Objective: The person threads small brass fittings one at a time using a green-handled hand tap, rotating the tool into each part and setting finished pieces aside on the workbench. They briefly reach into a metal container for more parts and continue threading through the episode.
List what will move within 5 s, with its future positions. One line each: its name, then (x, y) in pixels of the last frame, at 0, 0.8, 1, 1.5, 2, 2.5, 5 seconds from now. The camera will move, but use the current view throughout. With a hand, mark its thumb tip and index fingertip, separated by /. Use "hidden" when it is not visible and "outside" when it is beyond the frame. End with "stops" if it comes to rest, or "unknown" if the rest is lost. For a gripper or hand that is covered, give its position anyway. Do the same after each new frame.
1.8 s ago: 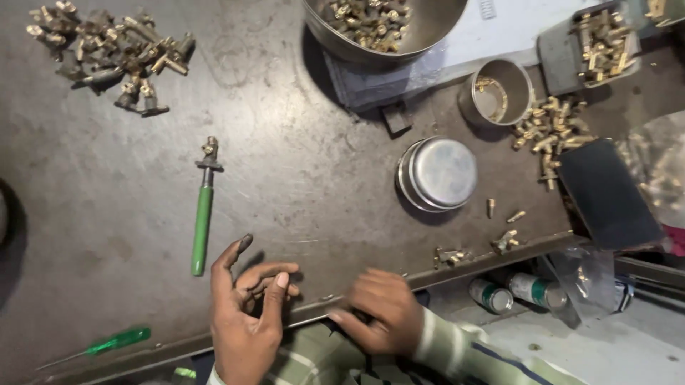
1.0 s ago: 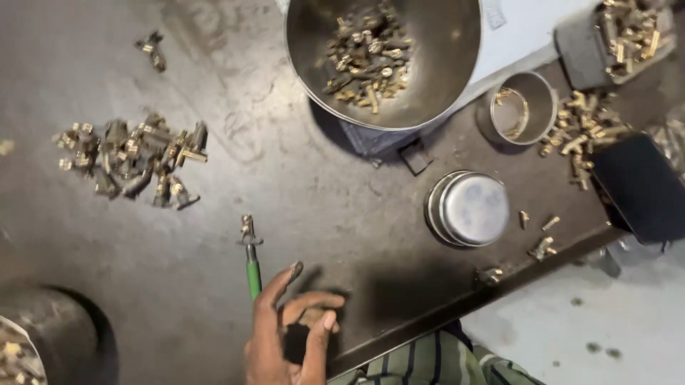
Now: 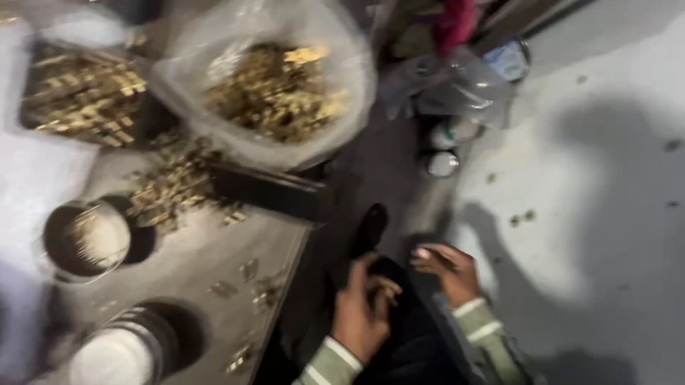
red and orange cloth: hidden (141, 316) (141, 316) outside (214, 342) outside outside
left hand: (384, 288)/(376, 254) (306, 302)/(285, 303) (264, 339)/(236, 343) outside outside outside outside
right hand: (423, 253)/(420, 246) (392, 264)/(393, 265) (395, 292)/(392, 290) (448, 304)/(451, 307) (422, 346)/(410, 348) outside outside

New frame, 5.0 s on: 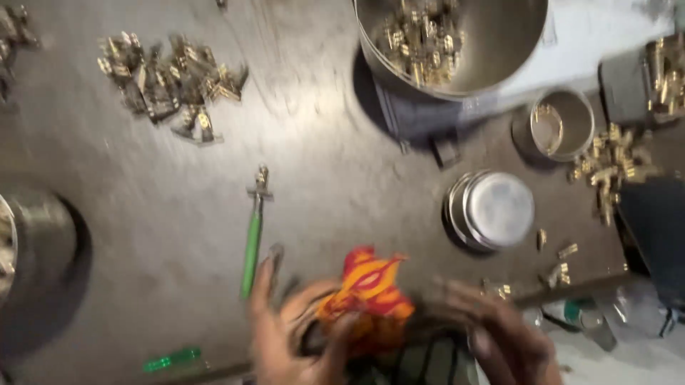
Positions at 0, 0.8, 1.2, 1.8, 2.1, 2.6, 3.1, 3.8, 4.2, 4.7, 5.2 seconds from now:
green-handled hand tap: (254, 241) (217, 260) outside outside outside outside outside outside outside outside outside
red and orange cloth: (366, 299) (363, 344) outside outside outside (256, 374) outside outside (300, 302) outside outside
small green screwdriver: (166, 361) (166, 361) (166, 361) (166, 361) (199, 363) (169, 214) stops
single brass fitting: (261, 184) (244, 202) (176, 294) (77, 384) outside outside outside outside outside outside (119, 360)
left hand: (345, 315)/(264, 264) (213, 286)/(146, 264) outside outside outside outside outside outside outside outside outside
right hand: (468, 321)/(447, 268) (411, 312)/(376, 289) outside (284, 371)/(267, 347) outside/(213, 361) (319, 337)/(287, 311) outside/(185, 383) outside (339, 278)/(323, 248) outside/(258, 365) (381, 379)/(351, 345)

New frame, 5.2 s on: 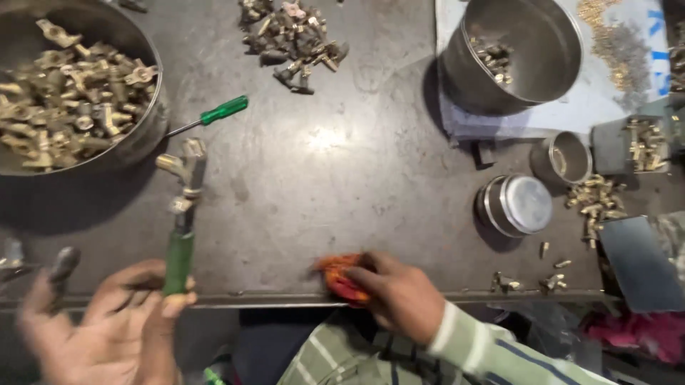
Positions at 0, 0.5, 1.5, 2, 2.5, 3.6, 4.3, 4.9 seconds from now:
green-handled hand tap: (180, 257) (207, 272) outside (80, 341) (47, 344) (222, 272) (305, 288) (304, 318)
red and orange cloth: (342, 277) (427, 274) (172, 228) (262, 272) (177, 237) (594, 278) (616, 272) (597, 265)
single brass fitting: (188, 173) (229, 195) outside (52, 256) outside (233, 198) (323, 209) (339, 242)
left hand: (171, 288)/(69, 263) (186, 301)/(84, 268) outside (85, 379)/outside outside (235, 300)/(234, 291) (301, 319)/(227, 265) (296, 352)/(231, 300)
right hand: (377, 294)/(355, 258) (437, 280)/(433, 251) (179, 252)/(154, 228) (270, 285)/(252, 263) (205, 267)/(173, 244) (598, 299)/(606, 288) (585, 286)/(614, 283) (496, 276)/(497, 263)

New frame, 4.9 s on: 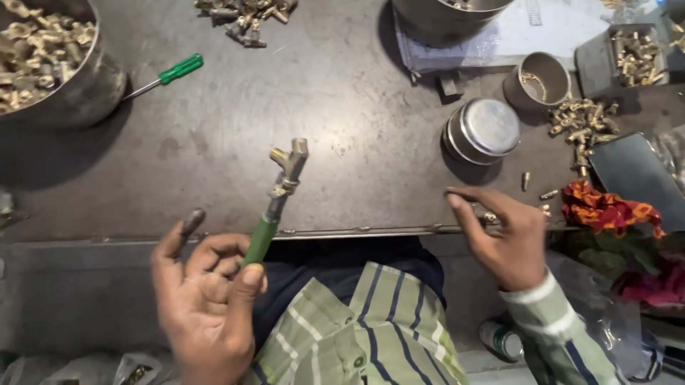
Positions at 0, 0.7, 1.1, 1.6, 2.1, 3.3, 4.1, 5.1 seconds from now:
green-handled hand tap: (262, 235) (234, 163) (277, 205) (268, 259) (309, 242) (252, 198) (270, 202) (285, 214)
single brass fitting: (290, 166) (269, 97) (321, 154) (299, 220) (360, 215) (338, 123) (370, 124) (376, 124)
left hand: (256, 265)/(191, 216) (236, 181)/(187, 150) (278, 220)/(250, 185) (262, 273)/(246, 260) (295, 256)/(271, 220) (242, 199)/(207, 180) (262, 208)/(227, 189) (276, 222)/(247, 192)
right hand: (457, 199)/(459, 188) (312, 44)/(305, 52) (340, 164)/(333, 158) (357, 189)/(347, 183) (375, 210)/(363, 190) (343, 139)/(344, 105) (373, 134)/(370, 112) (393, 118)/(378, 113)

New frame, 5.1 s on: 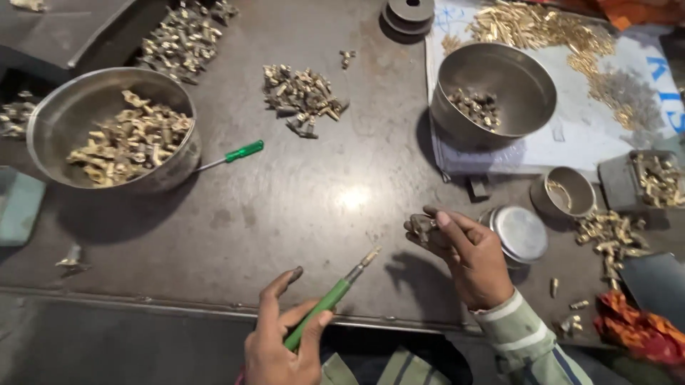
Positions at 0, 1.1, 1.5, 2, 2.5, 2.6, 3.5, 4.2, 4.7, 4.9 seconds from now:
green-handled hand tap: (329, 302) (329, 351) (316, 363) (364, 335) (356, 323) (362, 313) (304, 294) stops
single brass fitting: (424, 227) (373, 309) (359, 325) (457, 273) (417, 276) (415, 275) (346, 311) stops
pile of brass fittings: (302, 97) (302, 97) (302, 97) (302, 97) (302, 97) (302, 97) (302, 97) (327, 130) (346, 259) (355, 260)
left hand: (319, 310)/(295, 274) (320, 366)/(301, 345) (304, 376)/(292, 351) (347, 346)/(330, 305) (350, 338)/(327, 291) (351, 331)/(344, 286) (302, 197)/(281, 153) (320, 96)/(307, 65) (346, 226)/(337, 186) (345, 245)/(320, 190)
right hand: (439, 221)/(424, 211) (380, 305)/(369, 292) (409, 277)/(395, 266) (452, 263)/(432, 258) (435, 264)/(413, 258) (427, 270)/(411, 263) (387, 145)/(386, 140) (341, 102)/(338, 96) (364, 236)/(357, 218) (415, 247)/(419, 218)

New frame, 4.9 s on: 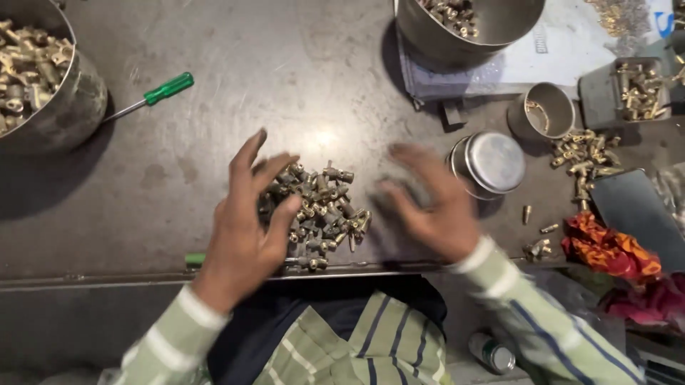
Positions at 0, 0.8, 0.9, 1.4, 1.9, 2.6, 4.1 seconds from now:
green-handled hand tap: (199, 261) (199, 261) (199, 261) (199, 261) (199, 261) (199, 261) (279, 260)
round steel grease tin: (490, 164) (539, 174) (566, 182) (486, 231) (468, 236) (461, 227) (492, 168)
left hand: (300, 196)/(260, 130) (377, 288)/(349, 219) (392, 292)/(367, 219) (416, 289)/(430, 219) (440, 322)/(468, 250) (496, 376)/(512, 270) (265, 273)/(231, 228)
right hand: (386, 190)/(390, 155) (533, 180)/(558, 136) (604, 185)/(577, 148) (552, 209)/(491, 188) (542, 210)/(479, 191) (530, 215)/(486, 183) (455, 174)/(488, 142)

